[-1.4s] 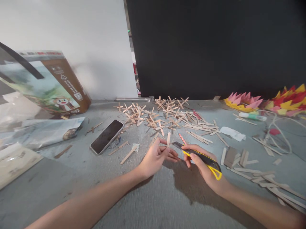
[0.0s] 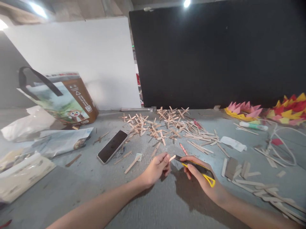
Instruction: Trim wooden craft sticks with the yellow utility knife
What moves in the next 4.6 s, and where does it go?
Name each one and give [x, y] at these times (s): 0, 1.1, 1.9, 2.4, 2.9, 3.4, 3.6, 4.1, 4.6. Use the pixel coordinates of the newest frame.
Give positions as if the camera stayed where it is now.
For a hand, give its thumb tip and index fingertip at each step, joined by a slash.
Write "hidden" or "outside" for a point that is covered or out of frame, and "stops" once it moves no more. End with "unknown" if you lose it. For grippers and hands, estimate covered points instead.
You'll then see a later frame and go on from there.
yellow and black utility knife: [196, 168] [196, 170] [192, 169] [191, 172] [190, 173] [189, 171] [194, 166] [192, 169] [192, 167]
wooden craft stick: [171, 159] [164, 148] [167, 149] [168, 150] [169, 150] [168, 150] [169, 150] [165, 147] [165, 148]
left hand: [171, 154]/[167, 165] [169, 153]/[169, 149] [170, 156]/[172, 149] [170, 156]/[174, 153] [171, 157]/[175, 153] [171, 157]/[173, 151] [170, 155]/[172, 151] [167, 153]/[165, 155] [168, 153]/[165, 155]
right hand: [188, 164]/[181, 163] [190, 172]/[186, 163] [191, 175]/[184, 162] [189, 178]/[184, 165] [187, 178]/[183, 166] [187, 175]/[183, 164] [195, 169]/[189, 162] [191, 173]/[186, 161] [191, 171]/[186, 159]

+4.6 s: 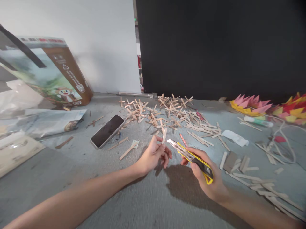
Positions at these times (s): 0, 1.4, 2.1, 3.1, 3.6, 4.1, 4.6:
yellow and black utility knife: [192, 159] [194, 146] [186, 156] [183, 158] [182, 158] [181, 158] [182, 156]
wooden craft stick: [164, 137] [176, 151] [161, 134] [162, 143] [164, 151] stops
left hand: [167, 143]/[163, 145] [168, 156]/[164, 163] [163, 139]/[166, 142] [169, 144]/[167, 151] [168, 142]/[166, 146] [166, 140]/[165, 147] [166, 140]/[165, 146]
right hand: [191, 163]/[186, 150] [196, 151]/[197, 149] [187, 160]/[180, 146] [184, 160]/[177, 153] [185, 161]/[178, 151] [183, 161]/[175, 153] [185, 160]/[177, 151]

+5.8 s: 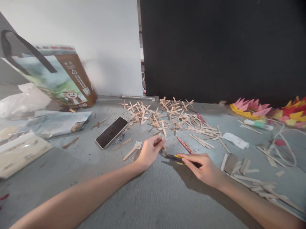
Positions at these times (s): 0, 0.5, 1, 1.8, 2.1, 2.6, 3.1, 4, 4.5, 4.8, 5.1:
yellow and black utility knife: [183, 160] [185, 155] [188, 152] [185, 154] [185, 155] [186, 155] [186, 155] [186, 155] [187, 150] [190, 151] [187, 156]
wooden craft stick: [164, 148] [165, 148] [160, 143] [161, 141] [161, 141] [160, 142] [158, 138] [154, 134] [156, 133] [159, 132] [165, 135]
left hand: [166, 141]/[165, 145] [166, 139]/[164, 143] [161, 134]/[158, 140] [162, 134]/[157, 140] [163, 134]/[158, 141] [162, 135]/[160, 138] [160, 134]/[160, 132] [160, 134]/[157, 140] [162, 136]/[160, 138] [163, 137]/[163, 142] [164, 138]/[166, 144]
right hand: [184, 160]/[176, 156] [186, 156]/[180, 153] [187, 154]/[180, 148] [184, 157]/[180, 149] [184, 158]/[179, 150] [184, 158]/[180, 150] [184, 158]/[180, 151] [185, 158]/[181, 149] [193, 154]/[187, 147] [190, 156]/[187, 145] [186, 162]/[184, 148]

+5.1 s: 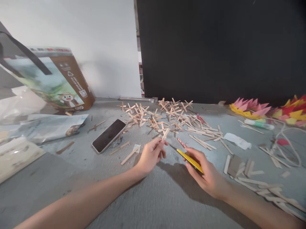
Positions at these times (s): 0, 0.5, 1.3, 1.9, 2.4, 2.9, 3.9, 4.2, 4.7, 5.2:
yellow and black utility knife: [188, 159] [187, 159] [187, 159] [187, 161] [187, 169] [194, 160] [186, 159] [185, 160] [183, 158] [184, 157]
wooden craft stick: [164, 137] [167, 138] [170, 140] [170, 141] [171, 142] [162, 138] [167, 138] stops
left hand: [164, 140]/[166, 146] [167, 144]/[168, 154] [168, 148]/[169, 155] [167, 149]/[169, 157] [168, 152]/[168, 158] [163, 141]/[164, 151] [166, 144]/[164, 153] [166, 145]/[164, 154] [166, 144]/[166, 153] [166, 145]/[168, 152]
right hand: [188, 166]/[185, 150] [190, 165]/[181, 149] [190, 165]/[181, 149] [189, 169]/[181, 152] [190, 167]/[182, 155] [196, 164]/[188, 148] [185, 164]/[177, 150] [185, 165]/[176, 151] [187, 163]/[178, 148] [188, 162]/[179, 148]

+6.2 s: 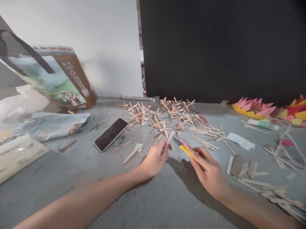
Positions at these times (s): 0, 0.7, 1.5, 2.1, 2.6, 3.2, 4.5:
yellow and black utility knife: [188, 153] [189, 156] [189, 157] [187, 164] stops
wooden craft stick: [170, 139] [171, 139] [173, 140] [174, 145] [173, 144] [171, 139] [169, 139]
left hand: [168, 145]/[170, 152] [169, 145]/[171, 152] [168, 149]/[170, 153] [163, 157]/[168, 157] [163, 157]/[169, 157] [166, 148]/[169, 154] [168, 145]/[167, 154]
right hand: [192, 159]/[184, 145] [193, 159]/[184, 147] [193, 161]/[185, 147] [191, 170]/[182, 153] [189, 168]/[182, 154] [186, 168]/[180, 151] [187, 163]/[178, 151]

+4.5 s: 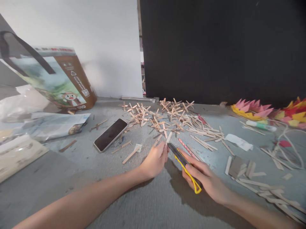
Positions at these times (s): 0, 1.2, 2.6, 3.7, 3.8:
yellow and black utility knife: [185, 166] [187, 165] [191, 162] [189, 157] [190, 159]
right hand: [186, 163]/[178, 151] [184, 173]/[177, 153] [192, 160]/[183, 145] [189, 162]/[182, 148] [189, 163]/[182, 149]

